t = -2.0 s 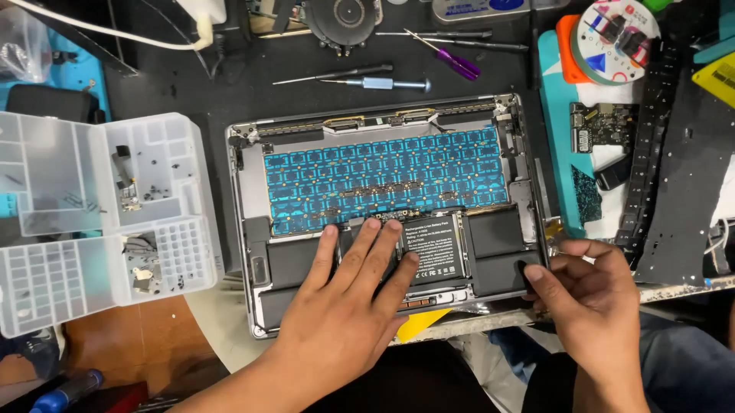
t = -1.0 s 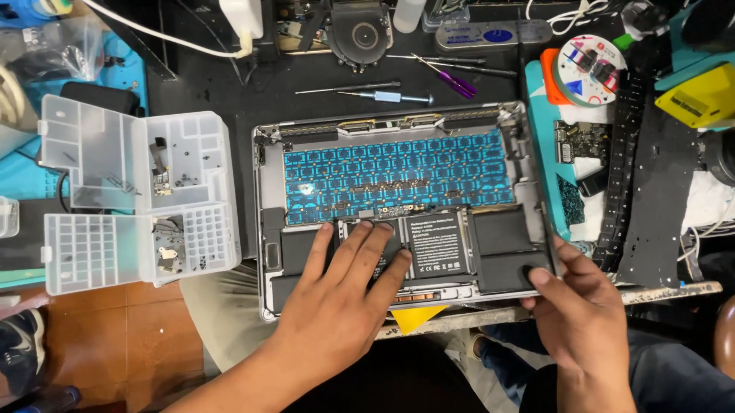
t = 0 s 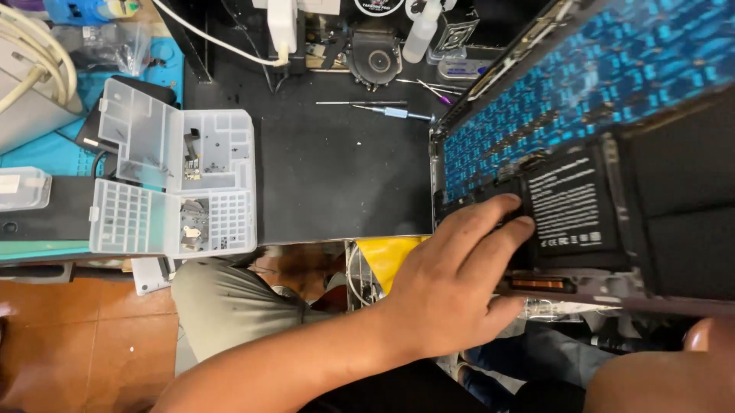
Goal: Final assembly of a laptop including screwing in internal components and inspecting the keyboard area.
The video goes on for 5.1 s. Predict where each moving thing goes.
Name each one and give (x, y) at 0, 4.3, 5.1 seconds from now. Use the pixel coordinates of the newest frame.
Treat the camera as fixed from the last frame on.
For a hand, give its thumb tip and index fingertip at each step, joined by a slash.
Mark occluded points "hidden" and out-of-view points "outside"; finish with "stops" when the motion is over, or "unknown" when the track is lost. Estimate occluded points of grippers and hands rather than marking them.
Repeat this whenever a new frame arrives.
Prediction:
grey MacBook Pro laptop: (597, 172) (401, 197) (402, 195)
left hand: (515, 282)/(527, 223) (303, 309)/(298, 247) (306, 299)/(305, 246)

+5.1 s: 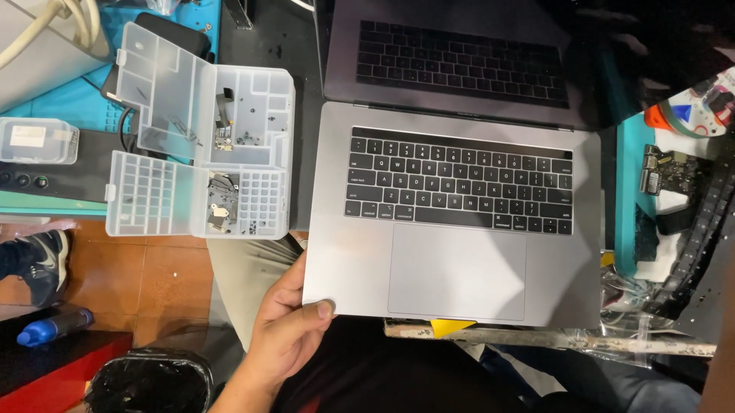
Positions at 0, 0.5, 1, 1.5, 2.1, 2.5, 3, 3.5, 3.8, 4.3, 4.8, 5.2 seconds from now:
left hand: (331, 306)/(337, 242) (330, 303)/(334, 239) (307, 314)/(269, 256) (367, 264)/(361, 240) (394, 220)/(364, 172) (394, 219)/(364, 171) (393, 218)/(364, 171) (395, 223)/(372, 187) (390, 230)/(371, 191) (377, 245)/(353, 210) (376, 245)/(358, 210) (381, 245)/(371, 210)

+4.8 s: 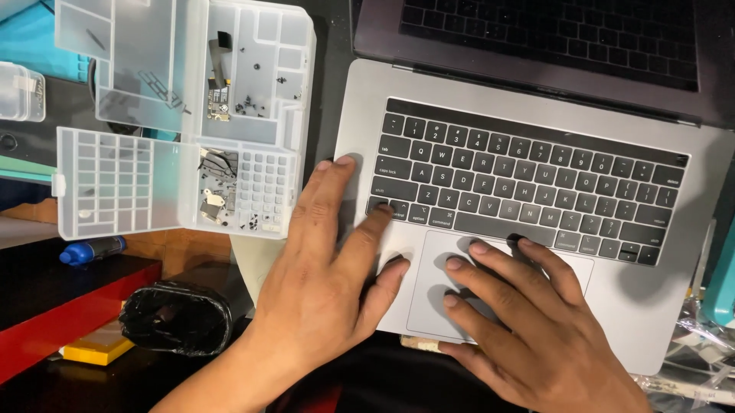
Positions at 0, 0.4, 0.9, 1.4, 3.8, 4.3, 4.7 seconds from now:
thin metal pry tool: (702, 257) (702, 257) (702, 257) (702, 257) (617, 230) (465, 244) (461, 240)
left hand: (407, 262)/(388, 212) (413, 262)/(404, 213) (433, 265)/(433, 211) (430, 269)/(422, 234) (412, 255)/(402, 202) (405, 252)/(397, 194) (404, 251)/(396, 196)
right hand: (441, 345)/(448, 305) (445, 342)/(452, 305) (473, 352)/(486, 311) (702, 303)/(716, 263) (604, 244)/(579, 243) (454, 219)/(444, 229) (459, 224)/(436, 219)

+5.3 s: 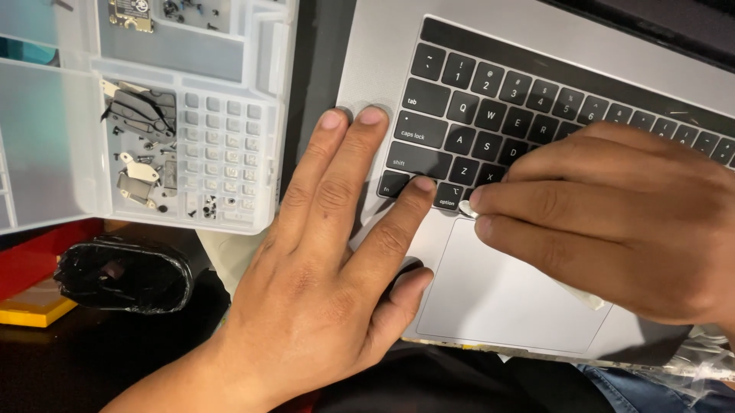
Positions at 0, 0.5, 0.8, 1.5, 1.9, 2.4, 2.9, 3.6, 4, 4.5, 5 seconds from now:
thin metal pry tool: (535, 259) (536, 276) (543, 284) (539, 253) (536, 254) (539, 256) (566, 257) (537, 247) (542, 245) (539, 248) (537, 284)
right hand: (503, 225)/(479, 218) (487, 229)/(483, 226) (493, 222)/(490, 219) (498, 222)/(480, 221) (493, 218)/(478, 217) (492, 220)/(480, 213) (526, 207)/(497, 230) (500, 210)/(486, 220) (498, 201)/(490, 221) (510, 205)/(486, 219) (475, 223)/(478, 218)

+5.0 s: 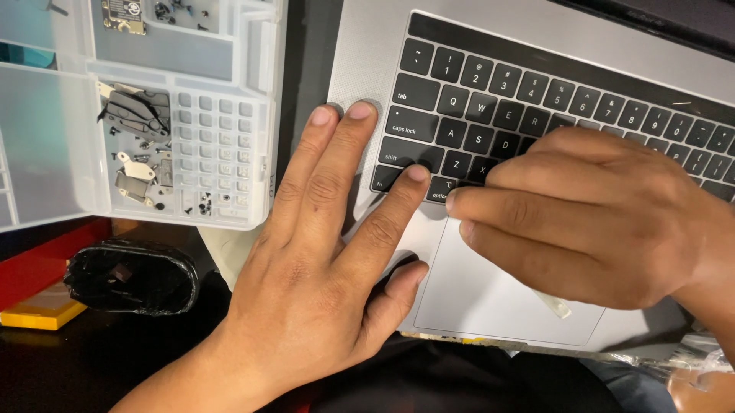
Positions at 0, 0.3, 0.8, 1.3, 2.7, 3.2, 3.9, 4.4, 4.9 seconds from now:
thin metal pry tool: (528, 278) (577, 244) (530, 246) (526, 256) (604, 289) hidden hidden hidden (631, 343)
left hand: (428, 257)/(422, 172) (427, 257)/(420, 171) (427, 258)/(423, 170) (427, 258)/(422, 170) (427, 258)/(455, 187) (429, 267)/(454, 192) (466, 294)/(471, 204) (524, 312)/(523, 216) (544, 312)/(550, 214)
right hand: (466, 218)/(469, 213) (528, 200)/(498, 227) (508, 211)/(484, 221) (477, 217)/(475, 214) (634, 315)/(599, 298) unknown

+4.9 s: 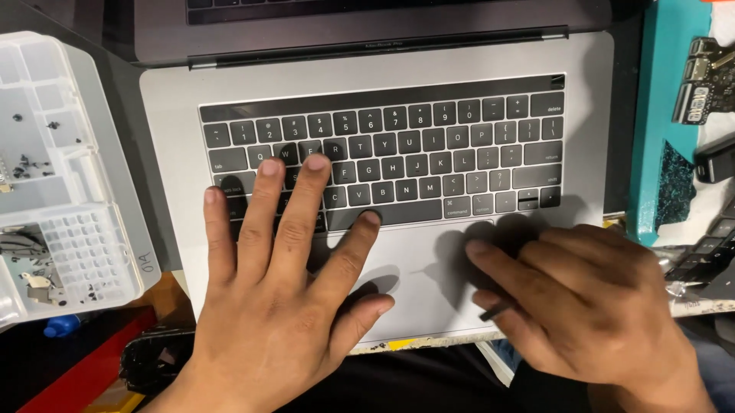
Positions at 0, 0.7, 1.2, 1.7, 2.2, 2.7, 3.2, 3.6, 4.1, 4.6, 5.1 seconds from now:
thin metal pry tool: (498, 310) (470, 286) (616, 245) (494, 228) (452, 207) (437, 210) (401, 221) (409, 241) (398, 243) (403, 249) (393, 251)
left hand: (400, 302)/(375, 214) (403, 301)/(368, 213) (368, 295)/(346, 202) (357, 286)/(346, 207) (362, 289)/(345, 213) (362, 285)/(342, 215) (342, 274)/(308, 201) (333, 274)/(306, 200) (344, 287)/(303, 202) (345, 287)/(301, 203) (334, 290)/(300, 207)
right hand: (484, 293)/(480, 249) (451, 268)/(453, 227) (620, 229)/(593, 234) (473, 225)/(459, 206) (457, 221)/(451, 198) (435, 217)/(434, 209) (410, 246)/(393, 220) (377, 229)/(369, 210) (366, 234)/(361, 215) (376, 237)/(365, 215) (375, 236)/(381, 225)

